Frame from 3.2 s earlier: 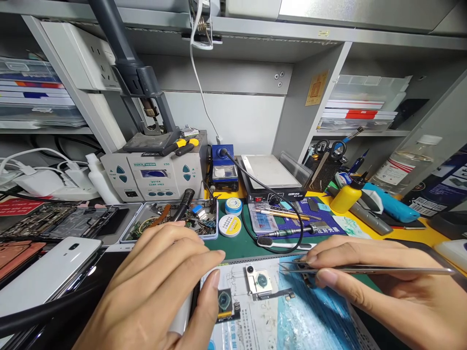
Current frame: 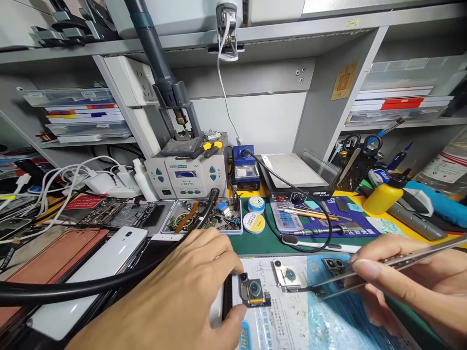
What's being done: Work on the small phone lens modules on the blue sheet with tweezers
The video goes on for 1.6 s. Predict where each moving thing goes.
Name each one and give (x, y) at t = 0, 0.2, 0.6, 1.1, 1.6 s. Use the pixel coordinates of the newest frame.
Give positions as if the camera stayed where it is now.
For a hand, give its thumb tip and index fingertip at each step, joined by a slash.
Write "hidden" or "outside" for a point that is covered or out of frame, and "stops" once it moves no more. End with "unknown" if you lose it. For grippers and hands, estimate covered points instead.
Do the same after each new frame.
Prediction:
metal tweezers: hidden hidden (375, 271) (354, 259) (354, 267)
dark camera module with gold strip: (253, 291) (255, 294) (256, 296) (254, 292) (301, 326)
left hand: (233, 303)/(243, 284) (229, 302)/(239, 294) (234, 302)/(241, 292) (230, 298)/(236, 286) (267, 327)/(280, 312)

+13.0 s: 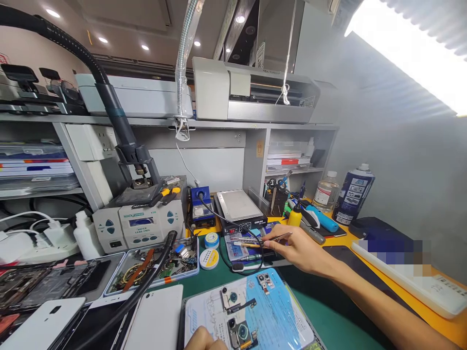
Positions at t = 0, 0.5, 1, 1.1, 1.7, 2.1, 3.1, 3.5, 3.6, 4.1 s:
metal tweezers: (277, 237) (285, 229) (292, 222) (294, 221) (295, 221) (295, 216) (269, 238) hidden hidden hidden
gold precision screwdriver: (252, 245) (252, 245) (252, 245) (252, 245) (269, 238) (258, 196) (181, 257) (181, 259) (181, 258) (188, 262)
right hand: (264, 241)/(264, 242) (269, 233)/(271, 240) (274, 226)/(275, 232) (275, 225)/(275, 229) (279, 223)/(276, 222) (284, 214)/(280, 213) (261, 241)/(259, 239) (267, 241)/(265, 235) (267, 241)/(265, 234) (267, 230)/(265, 228)

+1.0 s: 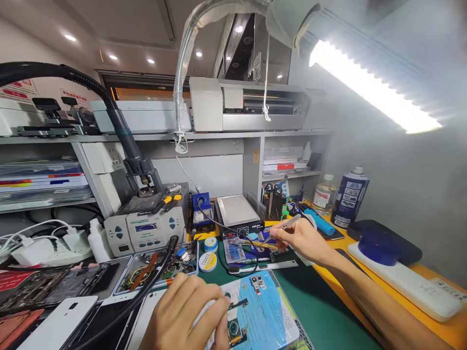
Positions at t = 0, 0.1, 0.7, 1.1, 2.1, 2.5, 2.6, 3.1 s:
metal tweezers: (285, 226) (287, 225) (288, 225) (289, 220) (265, 241) hidden hidden hidden
gold precision screwdriver: (263, 245) (263, 245) (266, 241) (252, 201) (179, 259) (180, 261) (179, 260) (187, 263)
left hand: (214, 304)/(228, 308) (237, 275)/(242, 277) (267, 249)/(261, 238) (264, 209)/(255, 208) (198, 264)/(197, 255) (198, 266)/(197, 258) (197, 267)/(197, 259) (204, 267)/(203, 262)
right hand: (268, 230)/(269, 235) (269, 228)/(270, 233) (272, 227)/(270, 226) (278, 218)/(276, 217) (257, 244)/(256, 242) (262, 244)/(262, 238) (263, 244)/(261, 237) (260, 234)/(260, 232)

